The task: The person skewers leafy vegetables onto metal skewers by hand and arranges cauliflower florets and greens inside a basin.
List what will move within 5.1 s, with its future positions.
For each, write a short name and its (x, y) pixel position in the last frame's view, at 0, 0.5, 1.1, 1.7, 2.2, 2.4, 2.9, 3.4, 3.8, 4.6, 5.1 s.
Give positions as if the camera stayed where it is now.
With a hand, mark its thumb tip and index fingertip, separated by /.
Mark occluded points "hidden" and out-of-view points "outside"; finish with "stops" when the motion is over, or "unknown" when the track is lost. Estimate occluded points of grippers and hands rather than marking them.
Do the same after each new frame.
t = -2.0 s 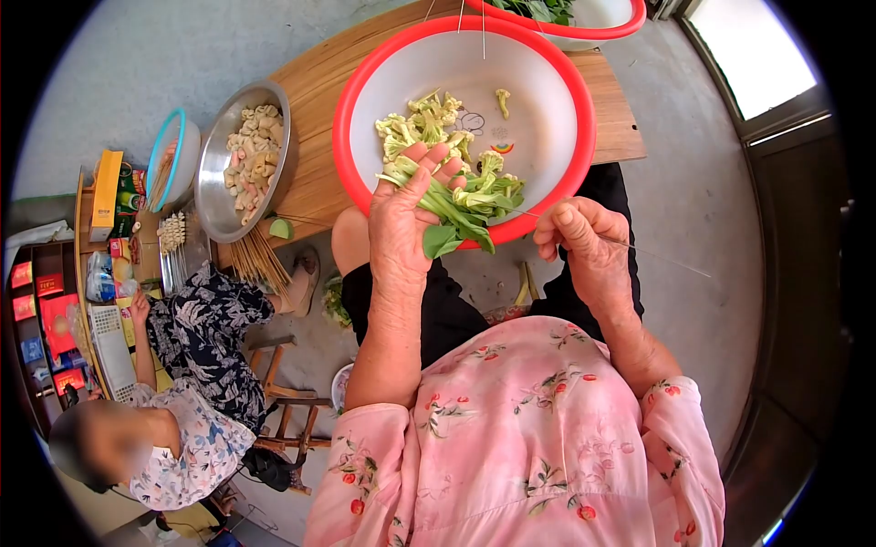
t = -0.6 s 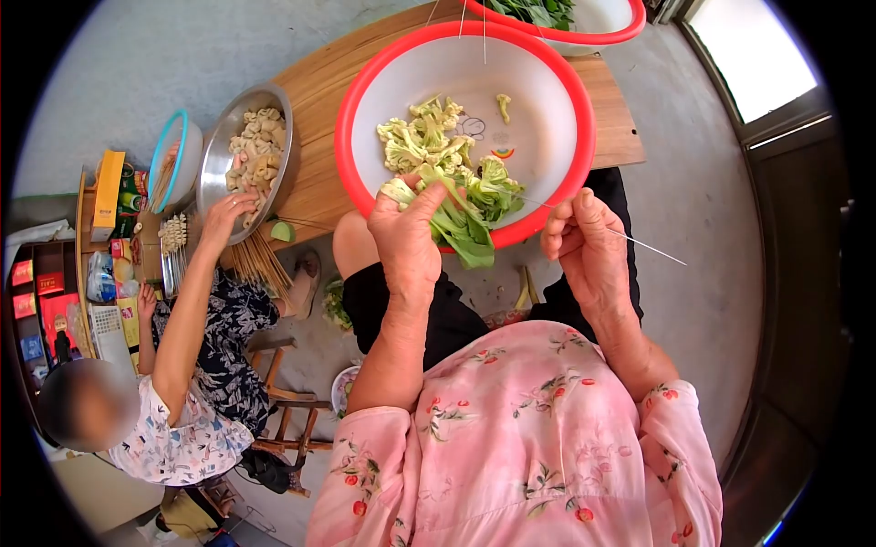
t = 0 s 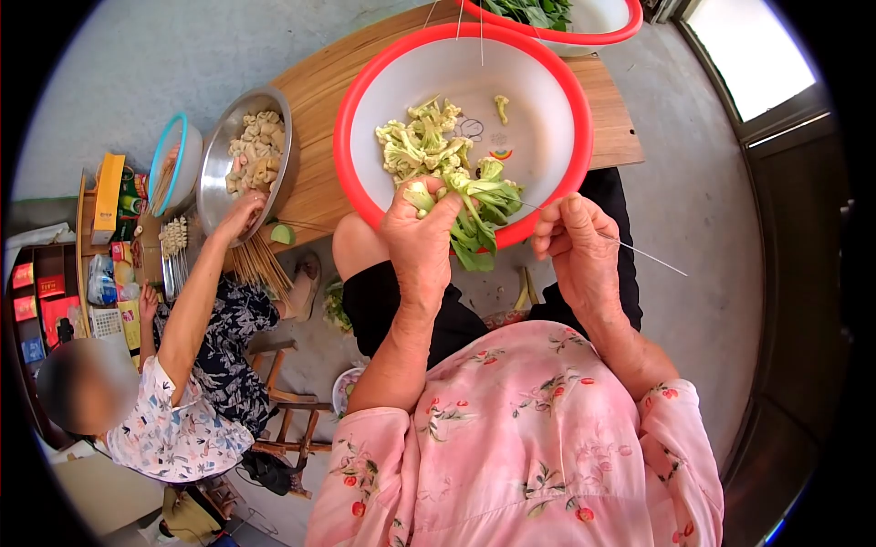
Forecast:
thin metal skewer: (575, 223) (585, 191) (580, 224) (576, 233) (568, 231) (570, 217) (583, 232) (578, 235) (569, 212) (590, 225) (591, 225)
bunch of bok choy leaves: (458, 222) (454, 219) (454, 216) (455, 219) (462, 211) (464, 212) (475, 214) (480, 209) stops
left hand: (454, 194)/(445, 182) (438, 181)/(434, 163) (441, 189)/(430, 175) (440, 187)/(429, 181) (450, 186)/(444, 175) (440, 180)/(446, 166) (448, 185)/(455, 175) (458, 192)/(462, 181) (442, 189)/(457, 181) (450, 188)/(453, 212) (449, 196)/(457, 199)
right hand: (576, 196)/(549, 214) (607, 173)/(577, 187) (574, 198)/(552, 213) (555, 209)/(536, 225) (559, 205)/(538, 218) (579, 196)/(554, 208) (568, 210)/(546, 222) (561, 211)/(539, 224) (586, 193)/(558, 208) (580, 202)/(559, 217) (580, 202)/(559, 219)

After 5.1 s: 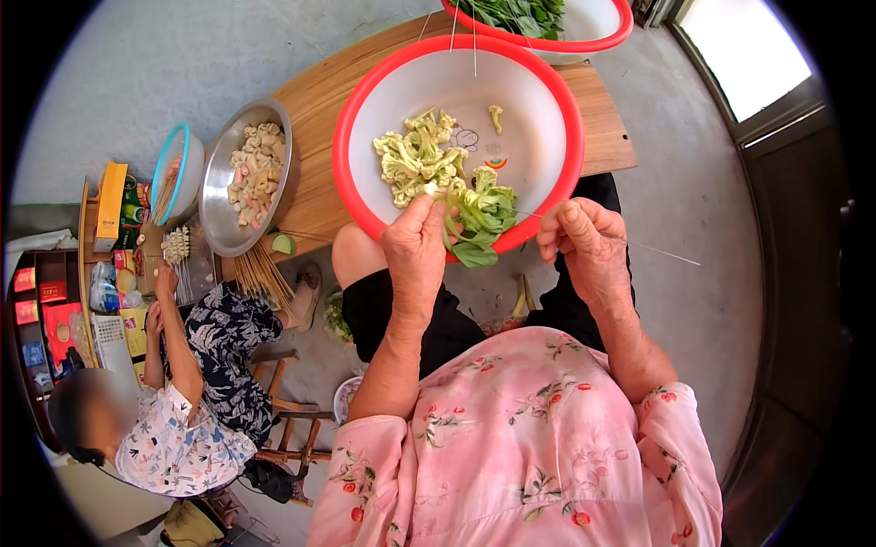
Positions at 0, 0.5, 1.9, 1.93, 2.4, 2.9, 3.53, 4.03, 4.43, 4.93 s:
thin metal skewer: (580, 228) (582, 231) (590, 202) (590, 204) (581, 235) (577, 234) (570, 228) (569, 228) (582, 221) (587, 212)
bunch of bok choy leaves: (476, 220) (477, 219) (483, 204) (483, 204) (479, 213) (477, 213) (488, 203) (489, 202) (500, 194) (506, 185)
left hand: (443, 204)/(450, 207) (445, 203)/(438, 186) (439, 207)/(427, 184) (437, 205)/(429, 186) (440, 199)/(429, 182) (442, 201)/(435, 188) (468, 218)/(466, 195) (490, 230)/(467, 194) (481, 226)/(479, 213) (498, 223)/(492, 225)
right hand: (569, 207)/(549, 224) (564, 209)/(543, 226) (614, 183)/(586, 198) (615, 184)/(586, 199) (572, 213)/(551, 225) (561, 211)/(542, 226) (572, 199)/(548, 212) (569, 199)/(546, 213) (582, 193)/(560, 204) (596, 188)/(571, 197)

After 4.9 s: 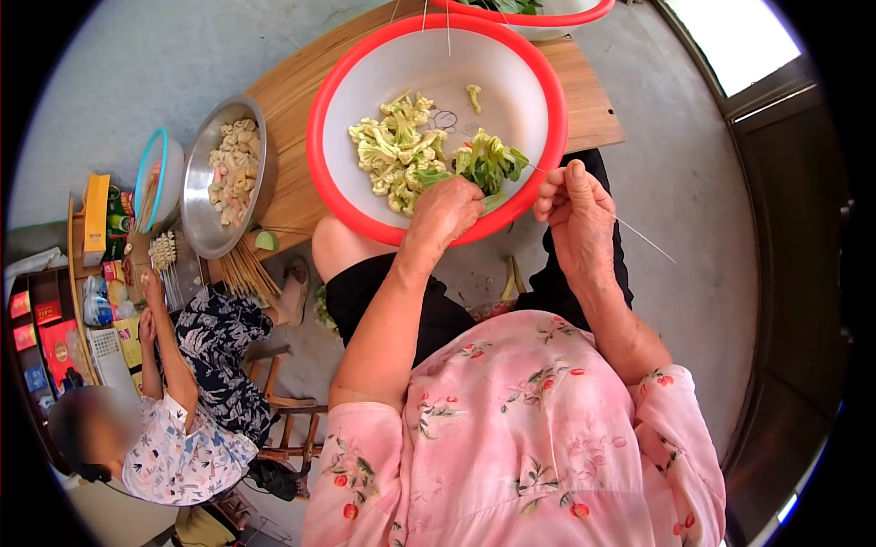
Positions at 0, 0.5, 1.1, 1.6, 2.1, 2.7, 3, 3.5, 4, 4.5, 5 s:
thin metal skewer: (572, 190) (582, 202) (570, 212) (564, 207) (562, 209) (559, 213) (536, 189) (524, 181) (553, 164) (536, 194) (541, 197)
bunch of bok choy leaves: (486, 165) (477, 174) (470, 186) (465, 183) (462, 186) (464, 185) (458, 179) (455, 183) (458, 159) (450, 186) (454, 185)
left hand: (480, 205)/(473, 207) (437, 178)/(442, 175) (428, 176)/(429, 168) (418, 169)/(422, 167) (423, 171)/(428, 173) (432, 176)/(437, 176) (413, 167)/(427, 162) (409, 168)/(413, 161) (319, 167)/(316, 158) (397, 167)/(390, 161) (405, 172)/(397, 163)
right hand: (581, 164)/(554, 174) (582, 180)/(557, 190) (556, 187)/(533, 205) (563, 187)/(540, 199) unknown

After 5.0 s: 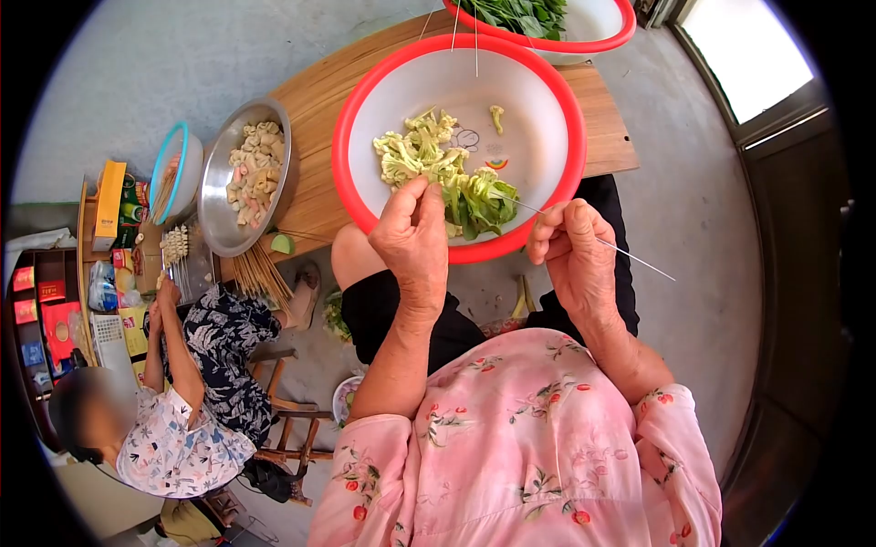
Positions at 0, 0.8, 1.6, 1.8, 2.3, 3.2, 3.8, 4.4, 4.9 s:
thin metal skewer: (561, 222) (556, 222) (660, 179) (658, 180) (653, 179) (650, 183) (644, 178) (606, 219) (581, 215)
bunch of bok choy leaves: (479, 205) (488, 222) (610, 173) (612, 172) (608, 170) (608, 176) (601, 172) (567, 189) (520, 206)
small handful of bok choy leaves: hidden hidden (514, 208) (514, 208) (514, 208) (519, 201) (481, 167) (435, 218) (439, 233)
left hand: (433, 189)/(426, 179) (476, 211)/(476, 179) (496, 202)/(491, 193) (508, 199)/(505, 192) (466, 162)/(465, 160) (512, 203)/(508, 197) (476, 159)/(480, 156) (411, 177)/(425, 171) (445, 210)/(432, 180)
right hand: (582, 205)/(551, 220) (574, 192)/(544, 217) (706, 186)/(678, 195) (701, 185)/(673, 195) (697, 182)/(668, 192) (695, 187)/(669, 196) (689, 180)/(660, 189) (632, 198)/(599, 215) (609, 192)/(573, 213)

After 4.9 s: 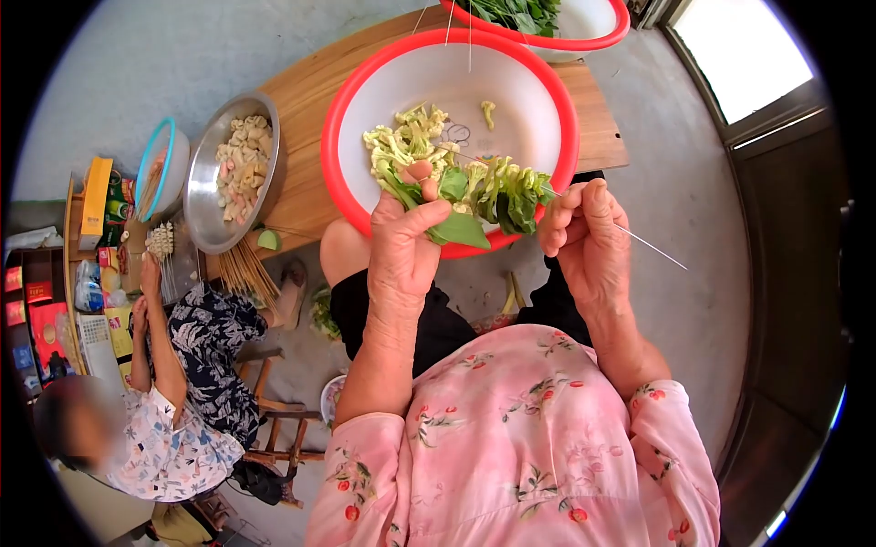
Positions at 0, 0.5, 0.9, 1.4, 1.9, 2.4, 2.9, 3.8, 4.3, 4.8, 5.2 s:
thin metal skewer: (578, 205) (570, 214) (565, 216) (560, 228) (569, 228) (571, 233) (572, 234) (575, 240) (575, 240) (573, 242) (565, 220)
bunch of bok choy leaves: (516, 196) (516, 202) (512, 205) (511, 212) (513, 211) (510, 213) (510, 214) (510, 218) (510, 218) (508, 218) (503, 212)
small handful of bok choy leaves: (441, 216) (435, 225) (418, 231) (411, 229) (410, 224) (410, 229) (418, 233) (424, 250) (424, 249) (422, 251) (433, 243)
left hand: (439, 200)/(426, 170) (433, 208)/(431, 182) (421, 203)/(424, 184) (413, 203)/(410, 183) (403, 200)/(403, 182) (410, 204)/(407, 182) (423, 204)/(420, 188) (419, 202)/(422, 200) (421, 205)/(423, 202) (433, 215)/(432, 215) (449, 217)/(446, 193)
right hand: (605, 183)/(570, 203) (592, 192)/(557, 212) (590, 195)/(556, 214) (575, 207)/(546, 229) (583, 206)/(555, 227) (578, 207)/(548, 232) (578, 210)/(550, 234) (582, 216)/(551, 240) (578, 215)/(551, 240) (566, 216)/(542, 240) (582, 197)/(551, 216)

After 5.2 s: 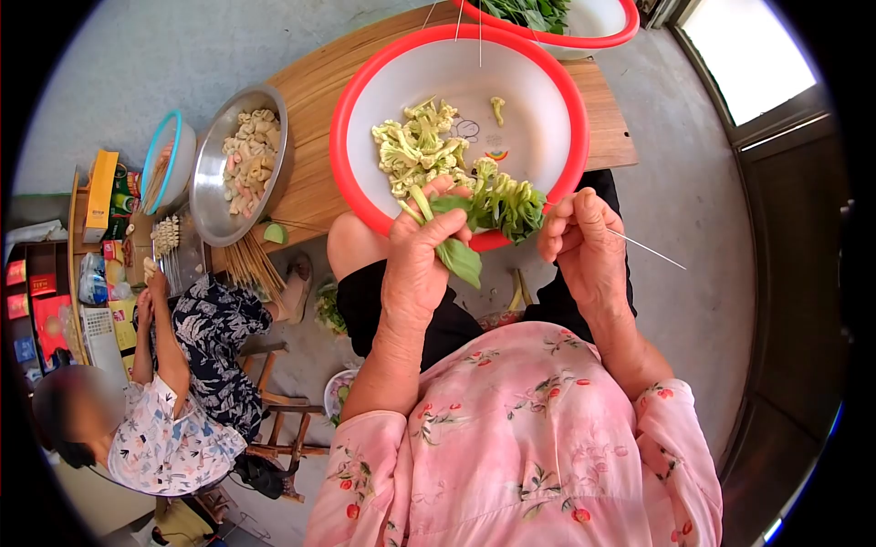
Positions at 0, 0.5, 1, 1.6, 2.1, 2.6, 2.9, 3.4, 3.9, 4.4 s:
thin metal skewer: (575, 216) (592, 220) (586, 227) (574, 213) (576, 219) (578, 225) (579, 228) (589, 228) (595, 217) (522, 92)
bunch of bok choy leaves: (513, 206) (518, 201) (514, 205) (517, 206) (514, 206) (512, 207) (511, 207) (508, 218) (484, 232) (419, 135)
small handful of bok choy leaves: (443, 235) (444, 229) (448, 233) (464, 226) (445, 229) (446, 230) (446, 229) (462, 229) (412, 230) (350, 138)
left hand: (458, 211)/(455, 187) (439, 206)/(456, 181) (443, 204)/(462, 181) (456, 211)/(460, 179) (445, 198)/(450, 186) (445, 200)/(447, 187) (447, 201)/(445, 185) (457, 207)/(458, 185) (438, 215)/(415, 153) (361, 118)/(323, 83)
right hand: (592, 194)/(560, 212) (604, 199)/(574, 214) (587, 206)/(560, 231) (595, 192)/(565, 211) unknown

